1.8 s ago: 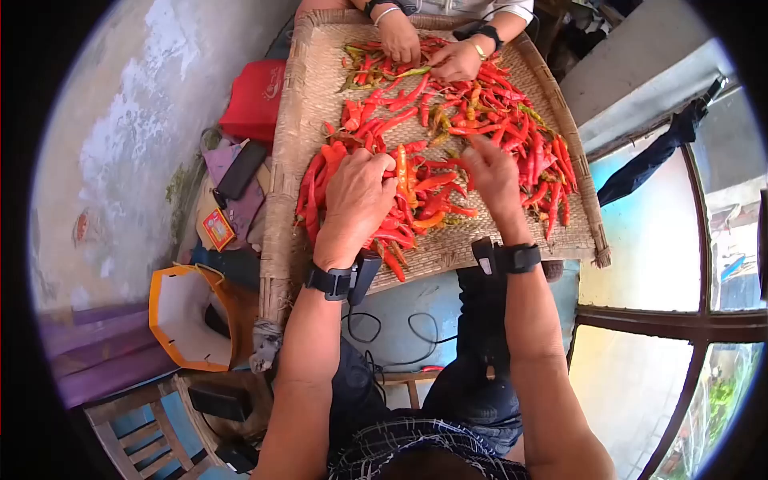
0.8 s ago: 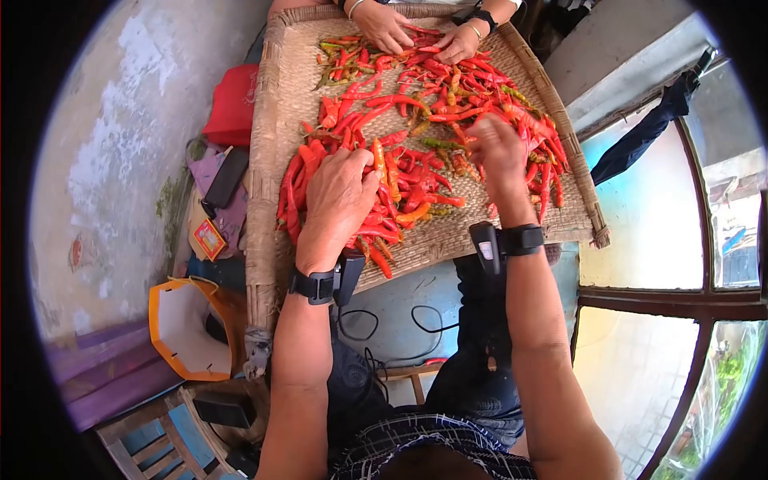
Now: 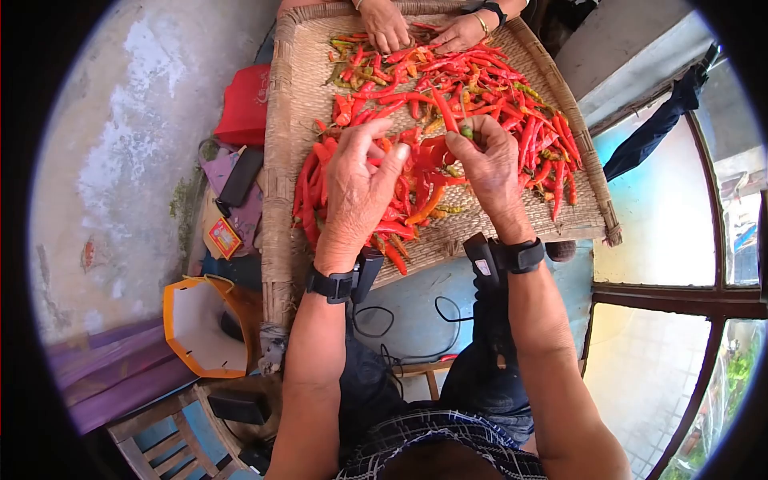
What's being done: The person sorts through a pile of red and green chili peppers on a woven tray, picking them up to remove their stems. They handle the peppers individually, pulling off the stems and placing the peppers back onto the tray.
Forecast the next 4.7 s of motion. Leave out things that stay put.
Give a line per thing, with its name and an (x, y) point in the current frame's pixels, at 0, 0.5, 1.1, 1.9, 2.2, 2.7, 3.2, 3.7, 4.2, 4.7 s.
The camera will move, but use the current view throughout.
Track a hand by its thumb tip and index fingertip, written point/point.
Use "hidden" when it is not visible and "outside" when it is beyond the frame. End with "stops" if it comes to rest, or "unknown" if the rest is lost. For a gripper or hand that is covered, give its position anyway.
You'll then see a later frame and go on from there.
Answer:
bunch of curved red and thin orange chilies: hidden hidden hidden (373, 150) (369, 152) (356, 145) (306, 144) (285, 149) (289, 145) (294, 144)
slender red chili: (445, 113) (409, 122) (430, 138) hidden hidden hidden hidden hidden hidden hidden
green chili stem: (467, 131) (427, 137) hidden hidden hidden hidden hidden hidden hidden hidden
yellow-orange chili: hidden hidden hidden hidden hidden hidden (439, 131) (507, 99) (508, 108) (508, 108)
broad red chili: hidden hidden hidden hidden hidden hidden hidden hidden (399, 188) (420, 168)
left hand: (405, 156)/(389, 123) (418, 168)/(406, 148) (418, 171)/(409, 147) (389, 149)/(383, 148) (385, 150)/(382, 146) (375, 139)/(379, 146) (320, 129)/(336, 131) (302, 135)/(312, 135) (308, 130)/(320, 135) (311, 130)/(328, 134)
right hand: (450, 132)/(455, 133) (427, 143)/(429, 138) (460, 127)/(448, 136) (435, 179)/(444, 172) (436, 190)/(440, 178) (528, 121)/(523, 118) (436, 143)/(435, 149) (520, 114)/(506, 115) (415, 195)/(419, 189) (439, 158)/(438, 162)

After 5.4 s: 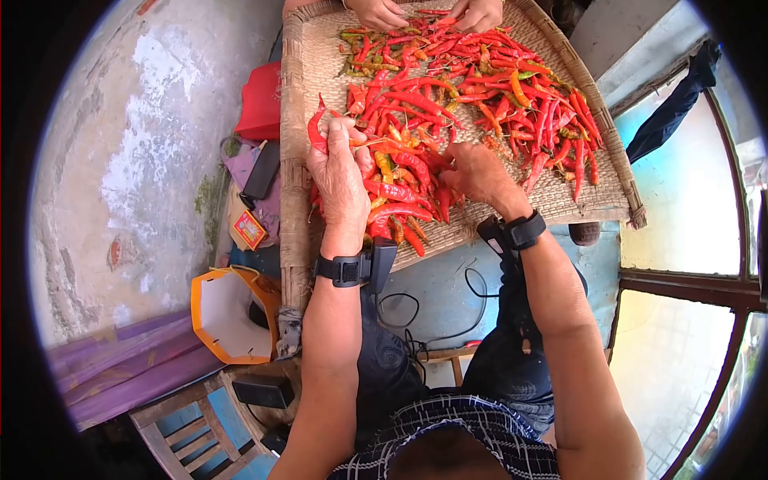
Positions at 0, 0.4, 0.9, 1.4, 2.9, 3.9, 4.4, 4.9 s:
bunch of curved red and thin orange chilies: (317, 131) (315, 132) (298, 135) (305, 134) (309, 133) (316, 131) stops
broad red chili: (439, 162) (516, 86) hidden hidden hidden hidden hidden hidden
straight red chili: (444, 202) (444, 202) (444, 202) (466, 181) hidden hidden hidden hidden
stubby orange-red chili: hidden hidden hidden hidden (468, 187) (468, 187) (477, 171) hidden
left hand: (336, 119)/(350, 123) (330, 118)/(349, 127) (317, 121)/(330, 121) (326, 120)/(340, 122) (328, 119)/(344, 122) (337, 118)/(353, 122) (337, 117)/(354, 124) unknown
right hand: (440, 175)/(451, 162) (516, 89)/(505, 95) (445, 155)/(449, 147) (456, 155)/(468, 150) (439, 147)/(444, 138) (497, 111)/(497, 115) (477, 153)/(484, 154) (424, 171)/(433, 165)

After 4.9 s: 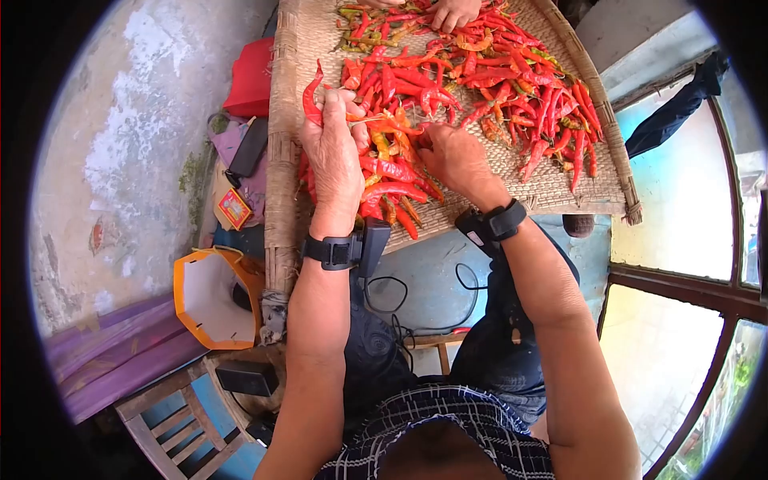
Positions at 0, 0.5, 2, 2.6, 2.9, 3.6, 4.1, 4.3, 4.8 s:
bunch of curved red and thin orange chilies: (311, 102) (312, 101) (313, 100) (313, 100) (314, 100) (312, 100) (312, 99) (316, 97) (332, 99)
thin yellow-green chili: (456, 162) (465, 160) (446, 146) hidden hidden hidden hidden hidden hidden
small pale orange chili: hidden hidden hidden (527, 77) (468, 106) hidden hidden hidden hidden
tapered orange chili: hidden (413, 148) (413, 148) (413, 148) (413, 148) (416, 140) (483, 96) (541, 58) hidden
right hand: (419, 150)/(429, 145) (530, 79)/(519, 84) (445, 141)/(449, 129) (518, 79)/(511, 88) (459, 122)/(461, 131) (434, 159)/(438, 153) (505, 111)/(504, 110) (544, 78)/(533, 76) (404, 149)/(397, 134)

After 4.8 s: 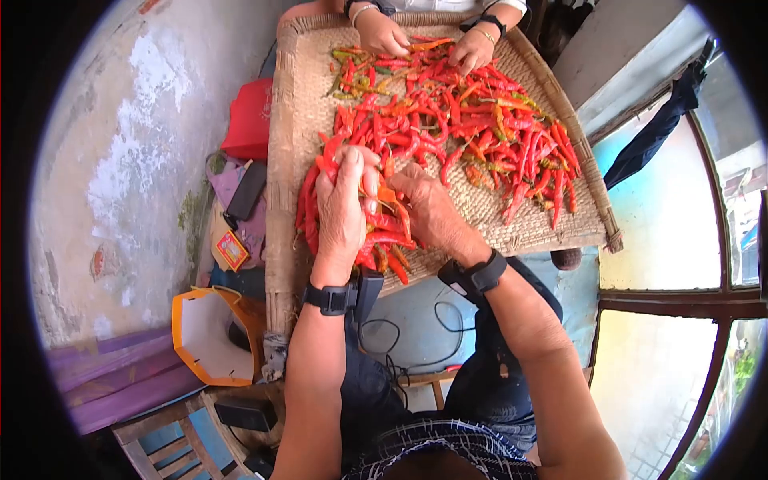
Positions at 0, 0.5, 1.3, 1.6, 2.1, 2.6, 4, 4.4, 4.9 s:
bunch of curved red and thin orange chilies: (329, 158) (308, 159) (313, 154) (313, 154) (314, 156) (329, 159) (344, 161) (310, 165) (299, 169)
large red chili: (385, 221) (444, 117) hidden hidden hidden hidden hidden hidden hidden
long yellow-green chili: hidden (391, 141) (391, 141) (391, 141) (391, 141) (392, 166) hidden hidden hidden
handful of red chilies: hidden hidden hidden hidden hidden hidden (384, 128) (352, 120) (347, 134)
left hand: (352, 147)/(372, 161) (330, 148)/(346, 157) (335, 146)/(351, 155) (337, 147)/(352, 155) (336, 147)/(351, 155) (352, 152)/(367, 163) (367, 156)/(375, 159) (329, 156)/(345, 157) (316, 157)/(330, 156)
right hand: (394, 202)/(387, 188) (486, 129)/(481, 127) (385, 237)/(402, 232) (409, 224)/(415, 228) (464, 139)/(471, 127) (414, 185)/(420, 163) (416, 167)/(418, 153) (351, 139)/(368, 103) (359, 166)/(358, 159)

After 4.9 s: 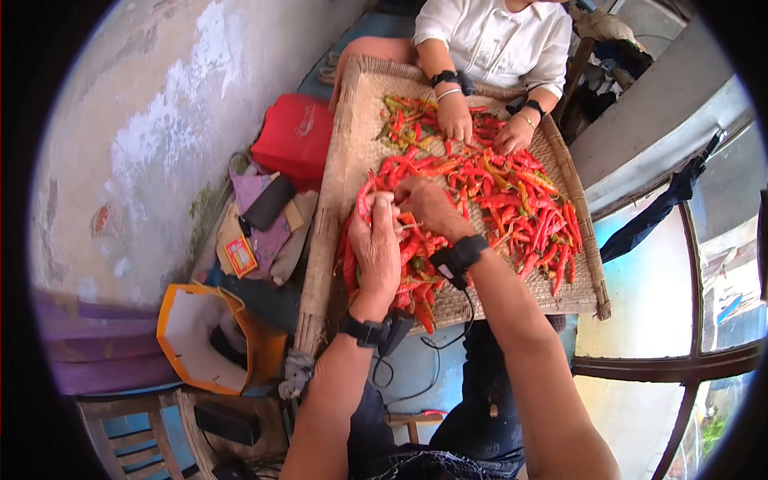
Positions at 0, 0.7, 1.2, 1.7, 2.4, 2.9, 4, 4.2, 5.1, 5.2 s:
bunch of curved red and thin orange chilies: (362, 202) (369, 199) (376, 201) (382, 205) (392, 204) (393, 206) hidden hidden hidden hidden
handful of red chilies: (402, 180) (441, 223) (423, 226) (421, 217) (440, 241) (440, 241) hidden hidden hidden hidden
bright red-orange chili: hidden hidden hidden hidden (478, 196) (563, 200) hidden hidden hidden hidden
small yellowish green chili: hidden hidden hidden hidden hidden hidden (468, 224) (458, 233) (432, 230) (432, 229)
left hand: (384, 196)/(393, 198) (387, 196)/(396, 196) (403, 198)/(392, 194) (395, 207)/(394, 199) (407, 207)/(405, 199) (410, 211)/(407, 203) (452, 240)/(444, 204) (458, 240)/(449, 212) (443, 232)/(439, 231) (443, 231)/(439, 228)
right hand: (400, 211)/(399, 204) (454, 229)/(465, 209) (411, 252)/(410, 217) (429, 184)/(433, 177) (470, 216)/(470, 224) (478, 235)/(487, 215) (487, 240)/(484, 233) (468, 252)/(467, 243) (463, 233)/(475, 208) (455, 241)/(471, 212)

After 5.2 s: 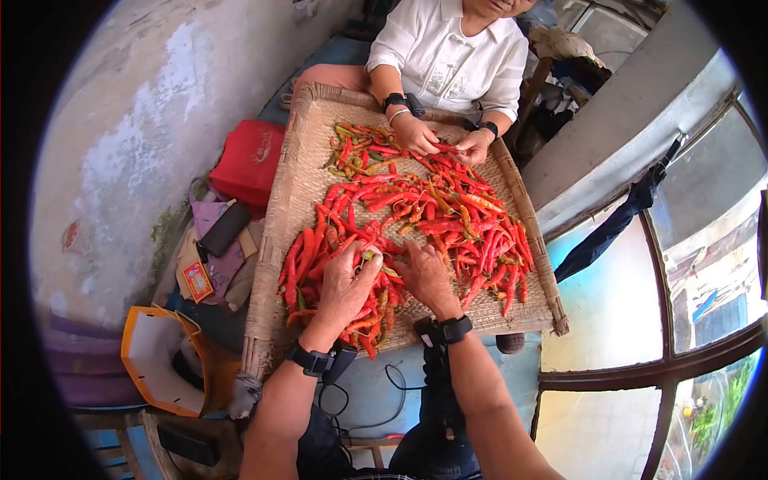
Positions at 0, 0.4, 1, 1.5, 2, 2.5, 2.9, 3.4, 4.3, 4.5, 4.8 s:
wrinkled orange-red chili: hidden hidden hidden hidden (440, 291) (446, 277) (437, 253) (452, 218) (451, 217) (451, 217) hidden
pointed red chili: hidden hidden hidden hidden (418, 284) (418, 284) (418, 284) (418, 284) (421, 293) (437, 278) (491, 246)
left hand: (379, 257)/(376, 255) (374, 256)/(367, 252) (393, 271)/(386, 258) (388, 272)/(381, 257) (386, 265)/(377, 260) stops
right hand: (399, 266)/(414, 237) (381, 258)/(383, 239) (398, 256)/(395, 247) (397, 263)/(398, 253) (435, 268)/(446, 265) (448, 255)/(450, 248) (440, 264)/(448, 254) (475, 238)/(473, 244) (407, 264)/(411, 253) (427, 251)/(430, 251) (496, 227)/(495, 217)

